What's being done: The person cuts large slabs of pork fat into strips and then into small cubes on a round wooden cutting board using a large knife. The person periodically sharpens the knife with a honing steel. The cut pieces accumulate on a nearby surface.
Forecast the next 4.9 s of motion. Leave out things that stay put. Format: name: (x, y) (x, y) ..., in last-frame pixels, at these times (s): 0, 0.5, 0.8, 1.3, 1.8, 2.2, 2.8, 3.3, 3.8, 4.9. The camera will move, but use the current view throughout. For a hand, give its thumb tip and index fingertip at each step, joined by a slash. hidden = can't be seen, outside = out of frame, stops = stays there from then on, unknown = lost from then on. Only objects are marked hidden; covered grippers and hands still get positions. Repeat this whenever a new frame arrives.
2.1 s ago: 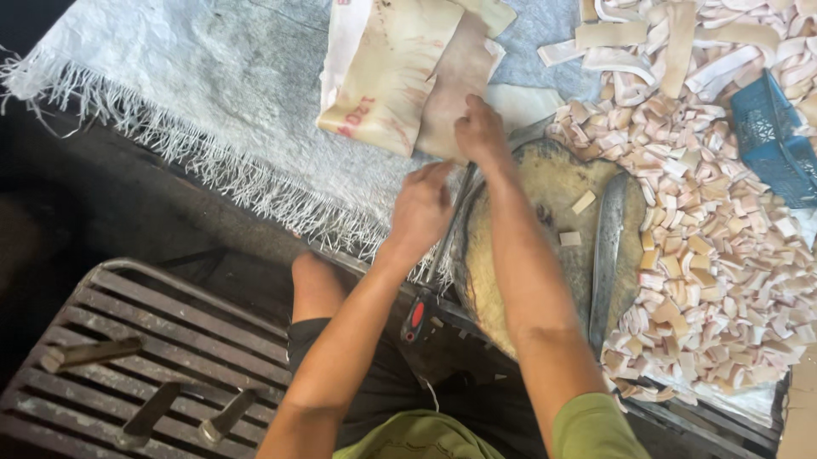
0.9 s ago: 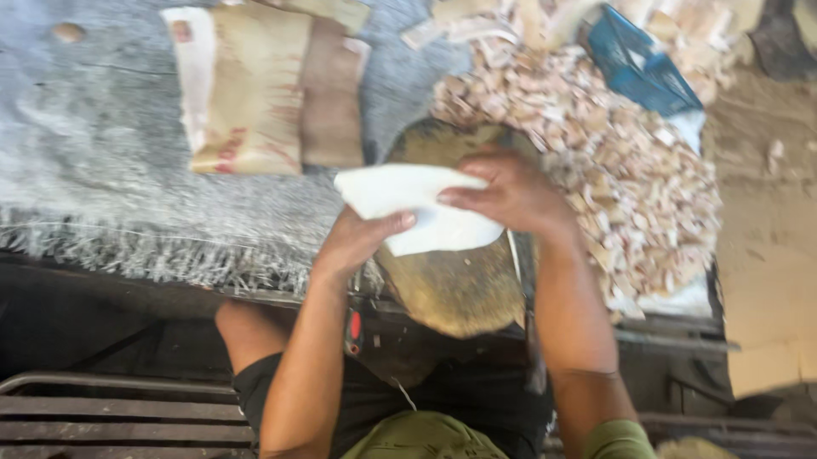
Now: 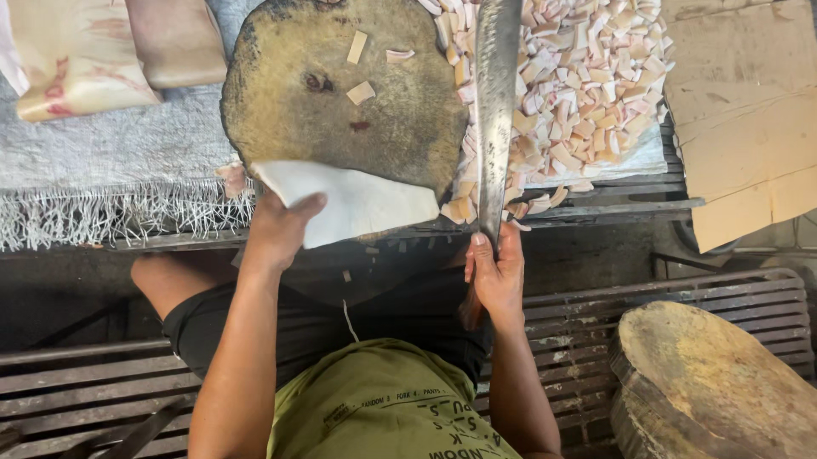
large machete-style knife: (494, 140) (398, 166) (636, 151) (453, 142) (410, 189) (421, 166) (391, 189) (415, 153) (508, 139) (510, 136)
white pork fat slab: (347, 201) (333, 201) (336, 201) (347, 196) (352, 194) (361, 194) (361, 195) (380, 184) (383, 186) (387, 181)
left hand: (323, 196)/(320, 185) (308, 203)/(304, 193) (307, 202)/(304, 191) (323, 195)/(321, 187) (326, 193)/(324, 185) (332, 205)/(315, 192) (330, 208)/(311, 186) (347, 197)/(329, 196) (346, 200)/(327, 200) (334, 209)/(315, 199)
right hand: (477, 240)/(483, 227) (437, 264)/(447, 224) (505, 289)/(543, 268) (473, 267)/(492, 232) (449, 284)/(453, 244) (450, 265)/(458, 225) (437, 277)/(437, 236) (446, 268)/(457, 231) (499, 283)/(521, 261) (498, 282)/(527, 253)

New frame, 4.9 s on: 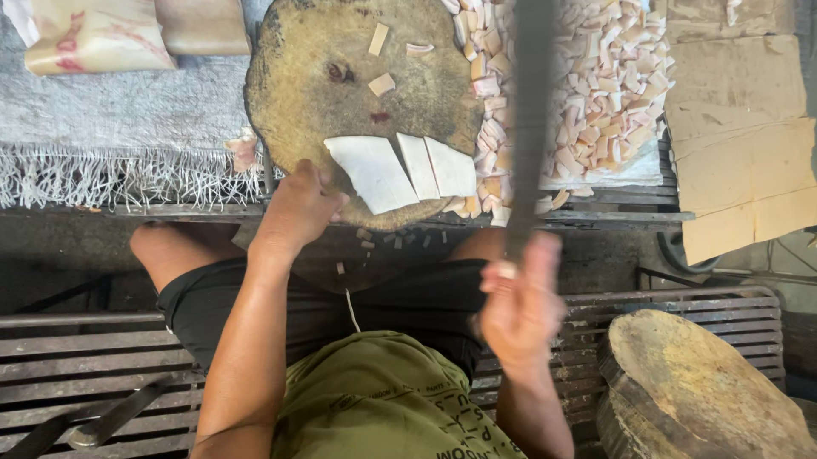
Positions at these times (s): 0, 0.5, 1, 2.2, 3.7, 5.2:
large machete-style knife: (531, 128) (431, 163) (541, 206) (484, 195) (504, 197) (577, 158)
white pork fat slab: (396, 171) (398, 176) (419, 196) (401, 193) hidden hidden
slanted pork fat strip: hidden hidden hidden hidden outside (334, 12)
left hand: (341, 194)/(322, 183) (354, 203)/(359, 142) (374, 211)/(460, 178) (343, 215)/(396, 166) (352, 95)/(349, 13) (396, 213)/(393, 192)
right hand: (504, 274)/(538, 245) (456, 271)/(469, 231) (508, 281)/(538, 253) (469, 266)/(489, 231) (479, 264)/(503, 233) (496, 284)/(541, 265)

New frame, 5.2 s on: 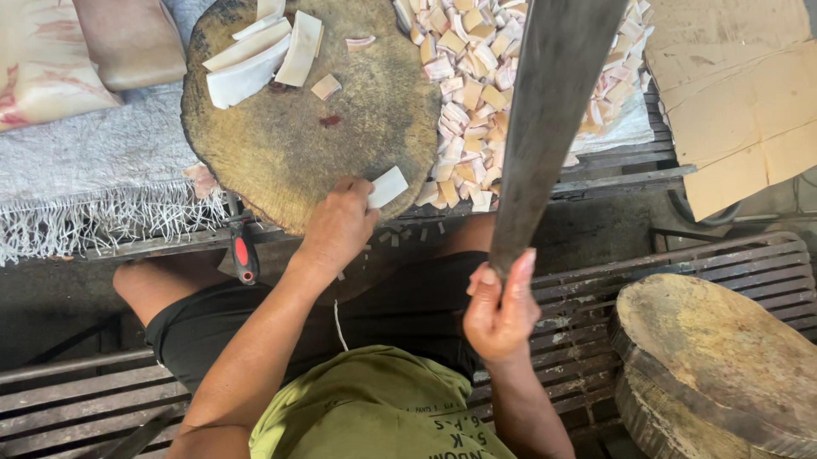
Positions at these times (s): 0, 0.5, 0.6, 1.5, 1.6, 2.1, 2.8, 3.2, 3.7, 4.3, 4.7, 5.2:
large machete-style knife: (543, 128) (490, 134) (419, 205) (508, 167) (507, 166) (500, 171) (444, 144) (418, 167) (416, 170) (409, 172) (433, 137) (485, 121)
short pork fat strip: (386, 187) (381, 194) (381, 195) (408, 185) (411, 184) (426, 178) (401, 190) (399, 192) (396, 194) hidden hidden hidden
cream pork fat strip: (299, 50) (299, 50) (299, 50) (299, 50) (299, 50) (299, 50) (299, 50) (299, 50) (299, 50) (305, 46) (343, 104) (373, 196)
left hand: (373, 212)/(367, 192) (378, 217)/(364, 196) (378, 218)/(364, 196) (443, 205)/(440, 180) (443, 200)/(439, 184) (415, 181)/(420, 152) (402, 211)/(393, 181) (396, 212)/(389, 190) (388, 221)/(382, 193) (302, 63)/(282, 35) (341, 123)/(338, 97) (351, 228)/(355, 191)
right hand: (481, 273)/(521, 247) (472, 282)/(495, 251) (442, 286)/(447, 247) (496, 255)/(519, 219) (494, 255)/(517, 220) (486, 264)/(510, 226) (469, 266)/(482, 227) (461, 278)/(464, 234) (457, 274)/(463, 228) (455, 262)/(458, 224) (462, 224)/(464, 186) (486, 256)/(508, 216)

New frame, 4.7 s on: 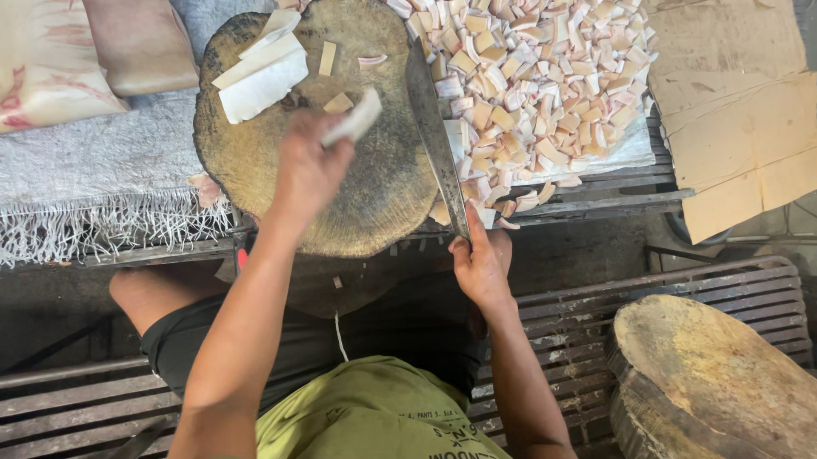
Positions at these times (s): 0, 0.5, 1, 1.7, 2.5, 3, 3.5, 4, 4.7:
large machete-style knife: (439, 153) (493, 141) (455, 153) (412, 207) (416, 186) (411, 170) (429, 157) (515, 143) (389, 191)
cream pork fat strip: (354, 120) (379, 210) (379, 214) (382, 212) hidden hidden hidden hidden hidden
wide white pork fat strip: (264, 88) (264, 88) (264, 88) (264, 88) (264, 88) (280, 86) (348, 177) (359, 220) (367, 222)
left hand: (350, 137)/(348, 111) (355, 241)/(360, 204) (355, 242)/(358, 221) (369, 239)/(371, 227) (314, 177)/(312, 158) (277, 124)/(251, 85) (345, 189)/(345, 160) (335, 228)/(334, 209) (344, 225)/(343, 214)
right hand: (464, 239)/(468, 203) (488, 273)/(512, 235) (476, 286)/(491, 247) (444, 289)/(451, 252) (456, 305)/(463, 264) (451, 263)/(454, 226) (452, 252)/(460, 216) (487, 286)/(517, 255) (435, 294)/(438, 253)

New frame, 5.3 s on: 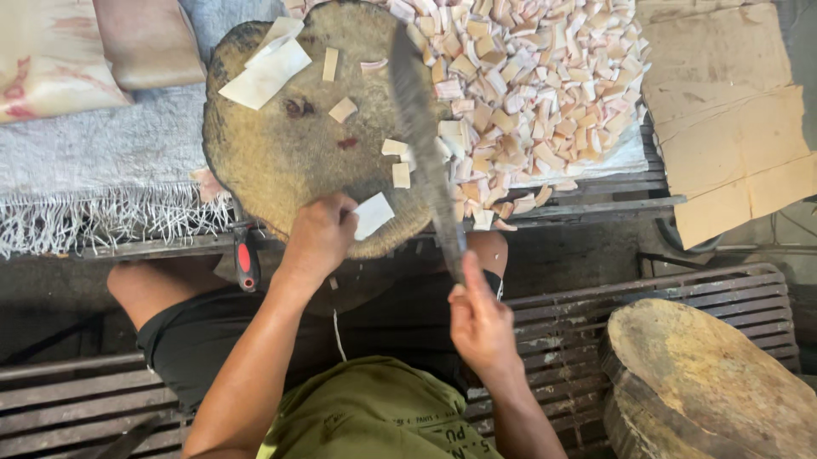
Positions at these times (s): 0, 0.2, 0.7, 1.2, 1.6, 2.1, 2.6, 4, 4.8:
large machete-style knife: (426, 159) (439, 164) (387, 208) (378, 217) (418, 158) (427, 173) (418, 225) (424, 176) (382, 232)
long pork fat strip: (266, 74) (266, 74) (266, 74) (271, 74) (280, 74) (371, 205) (362, 217) (367, 211) hidden
left hand: (355, 212)/(353, 207) (360, 212)/(357, 208) (352, 216)/(349, 211) (267, 126)/(251, 88) (276, 107)/(246, 75) (349, 229)/(363, 203) (322, 259)/(335, 227) (341, 240)/(355, 220) (382, 265)/(384, 255)
right hand: (464, 297)/(478, 257) (442, 298)/(455, 259) (430, 307)/(437, 270) (440, 307)/(442, 267) (453, 250)/(456, 216) (442, 263)/(453, 218) (440, 291)/(446, 250) (441, 304)/(451, 265) (447, 309)/(441, 273)

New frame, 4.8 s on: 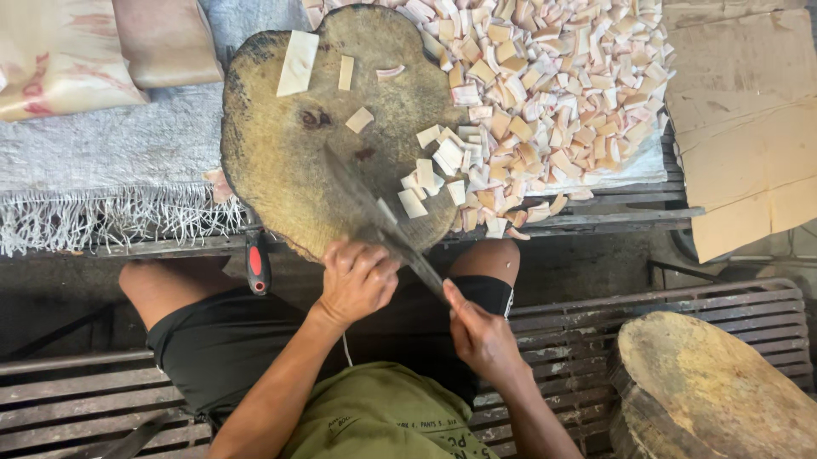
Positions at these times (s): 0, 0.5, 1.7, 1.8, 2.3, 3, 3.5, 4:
large machete-style knife: (393, 236) (469, 103) (301, 83) (307, 79) (313, 80) (318, 75) (324, 78) (325, 77)
yellowish pork skin sheet with red stamp: (64, 57) (64, 57) (64, 57) (56, 22) (39, 13) (127, 123) (120, 159) (120, 159)
pinkish-brown pork skin sheet: (168, 42) (168, 42) (168, 42) (168, 42) (168, 42) (168, 42) (153, 10) (86, 7)
left hand: (392, 269)/(395, 261) (316, 213)/(315, 200) (162, 84)/(88, 57) (165, 78)/(51, 53) (94, 94)/(73, 84) (164, 140)/(90, 133) (166, 74)/(116, 78) (123, 65)/(109, 83)
right hand: (456, 316)/(452, 280) (483, 202)/(494, 160) (334, 150)/(337, 105) (338, 150)/(342, 105) (342, 153)/(347, 107) (346, 150)/(351, 106) stops

